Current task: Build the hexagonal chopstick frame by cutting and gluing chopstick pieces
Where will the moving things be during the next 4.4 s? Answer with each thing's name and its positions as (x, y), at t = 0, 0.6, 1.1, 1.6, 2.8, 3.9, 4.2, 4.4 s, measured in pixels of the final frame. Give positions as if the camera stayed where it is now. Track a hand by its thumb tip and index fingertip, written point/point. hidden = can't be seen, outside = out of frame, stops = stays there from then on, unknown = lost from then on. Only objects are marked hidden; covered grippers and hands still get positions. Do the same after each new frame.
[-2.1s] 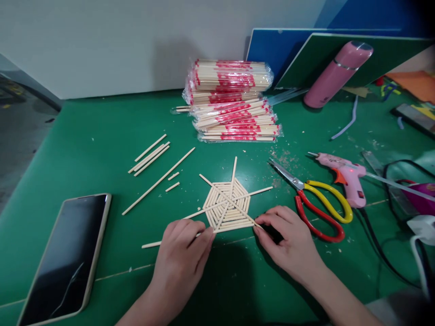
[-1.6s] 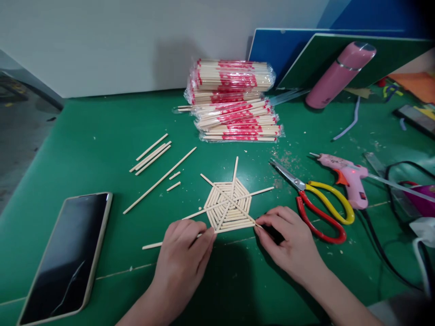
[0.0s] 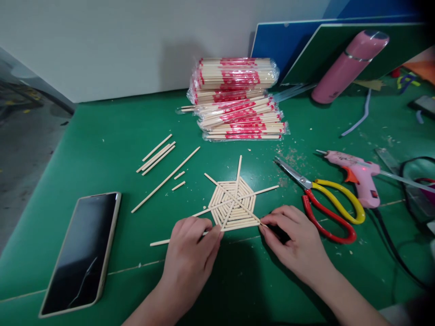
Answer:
wooden chopstick: (205, 234) (205, 234) (206, 233) (205, 234) (224, 206) (229, 196) (236, 200) (241, 203)
scissors with red and yellow handles: (317, 193) (317, 193) (317, 193) (317, 193) (312, 190) (281, 220) (284, 223) (289, 226)
left hand: (218, 234)/(221, 235) (218, 234)/(221, 236) (216, 234)/(220, 235) (218, 234)/(221, 235) (222, 213)/(222, 215) (235, 195)/(230, 197) (243, 199)/(238, 201) (247, 206)/(246, 208)
right hand: (267, 228)/(261, 225) (266, 228)/(262, 225) (267, 228)/(261, 225) (268, 227)/(262, 225) (332, 197)/(330, 195) (294, 263)/(283, 209) (290, 259)/(283, 211) (287, 252)/(282, 224)

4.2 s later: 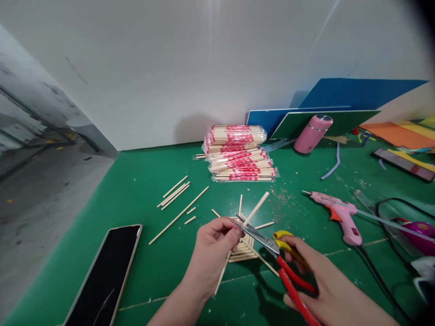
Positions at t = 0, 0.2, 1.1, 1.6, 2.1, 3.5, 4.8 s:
wooden chopstick: (240, 230) (243, 232) (246, 238) (251, 245) (266, 258) (259, 254) (261, 249)
scissors with red and yellow handles: (281, 256) (284, 258) (283, 261) (283, 265) (291, 270) (289, 273) (289, 274)
left hand: (245, 229)/(241, 231) (248, 234)/(247, 236) (247, 242)/(251, 247) (248, 248)/(255, 254) (258, 265)/(273, 265) (260, 259)/(267, 269) (257, 255)/(264, 267)
right hand: (288, 291)/(278, 244) (284, 282)/(278, 256) (277, 277)/(278, 268) (277, 285)/(275, 262) (280, 284)/(279, 251) (284, 292)/(283, 269) (288, 290)/(286, 281)

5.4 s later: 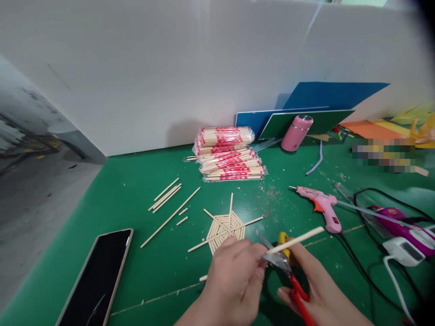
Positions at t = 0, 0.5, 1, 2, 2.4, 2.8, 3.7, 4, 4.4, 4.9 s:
wooden chopstick: (264, 254) (258, 241) (255, 238) (246, 228) (245, 228) (248, 230) (238, 229) (239, 228) (239, 224) (243, 229)
scissors with red and yellow handles: (289, 268) (286, 261) (283, 259) (279, 249) (278, 247) (272, 247) (269, 243) (270, 246) (271, 243) (274, 248)
left hand: (259, 258)/(270, 265) (255, 244)/(265, 256) (253, 243)/(262, 251) (246, 234)/(253, 233) (244, 233)/(250, 233) (245, 233)/(252, 237) (239, 232)/(247, 243) (242, 233)/(249, 240) (238, 228)/(247, 237) (242, 231)/(251, 242)
right hand: (279, 285)/(274, 244) (279, 281)/(277, 255) (277, 273)/(275, 257) (356, 225)/(296, 212) (315, 255)/(296, 226) (283, 273)/(271, 239) (266, 263)/(263, 230) (264, 262)/(263, 243) (264, 260)/(263, 244) (268, 267)/(265, 239)

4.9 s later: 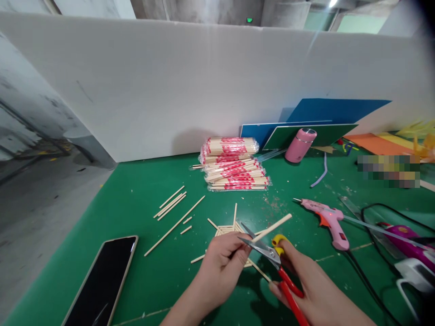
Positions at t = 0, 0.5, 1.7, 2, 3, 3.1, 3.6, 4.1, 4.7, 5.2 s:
scissors with red and yellow handles: (280, 264) (278, 263) (283, 271) (285, 271) (277, 258) (277, 259) (281, 265) (281, 258) (277, 254) (276, 253)
left hand: (249, 245)/(257, 257) (250, 244)/(257, 258) (249, 248)/(253, 267) (250, 251)/(255, 268) (246, 246)/(255, 252) (247, 246)/(257, 253) (254, 248)/(261, 260) (250, 245)/(258, 253) (244, 241)/(252, 243) (243, 241)/(251, 241)
right hand: (274, 284)/(270, 253) (275, 279)/(272, 263) (276, 295)/(271, 270) (288, 295)/(279, 280) (271, 279)/(273, 258) (271, 283)/(272, 258) (279, 283)/(275, 267) (271, 276)/(270, 252) (366, 225)/(303, 209) (316, 225)/(302, 204)

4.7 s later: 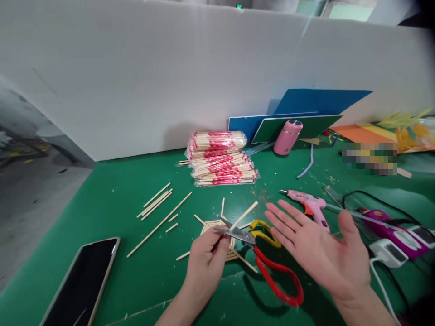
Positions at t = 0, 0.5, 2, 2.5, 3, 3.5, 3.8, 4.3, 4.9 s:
wooden chopstick: (228, 232) (226, 231) (226, 231) (222, 234) (222, 240) (224, 239) (225, 239) (226, 245) (226, 239)
scissors with red and yellow handles: (259, 246) (258, 246) (258, 245) (256, 248) (256, 252) (258, 254) (256, 253) (260, 257) (258, 252)
left hand: (227, 236)/(235, 237) (226, 236)/(234, 235) (225, 237)/(234, 240) (222, 237)/(230, 243) (227, 243)/(231, 255) (229, 241)/(234, 250) (224, 244)/(235, 252) (231, 250)/(237, 258) (225, 246)/(234, 255)
right hand: (342, 213)/(285, 201) (295, 216)/(284, 196) (272, 268)/(260, 234) (258, 271)/(254, 247) (255, 279)/(254, 244) (258, 271)/(257, 261) (252, 275)/(252, 248) (257, 279)/(259, 260) (253, 275)/(254, 249)

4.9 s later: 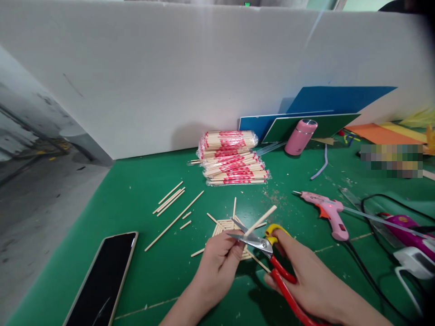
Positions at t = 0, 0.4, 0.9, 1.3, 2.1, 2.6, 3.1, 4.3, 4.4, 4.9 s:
wooden chopstick: (242, 237) (245, 245) (243, 237) (243, 239) (247, 240) (247, 243) (245, 240) (246, 246) (247, 246) (245, 240)
scissors with red and yellow handles: (273, 252) (277, 257) (273, 252) (275, 255) (277, 254) (279, 257) (278, 256) (279, 260) (279, 260) (276, 256)
left hand: (242, 244)/(251, 254) (252, 251)/(250, 265) (246, 241)/(251, 253) (244, 244)/(254, 253) (246, 245)/(256, 252) (250, 245)/(252, 262) (249, 241)/(251, 256) (251, 251)/(252, 258) (251, 248)/(254, 256) (248, 244)/(252, 257)
right hand: (269, 275)/(269, 248) (274, 280)/(271, 246) (272, 268)/(271, 255) (270, 274)/(271, 251) (277, 265)/(274, 254) (274, 281)/(276, 255) (275, 270)/(276, 261) (281, 278)/(280, 269) (282, 278)/(278, 268) (272, 279)/(277, 259)

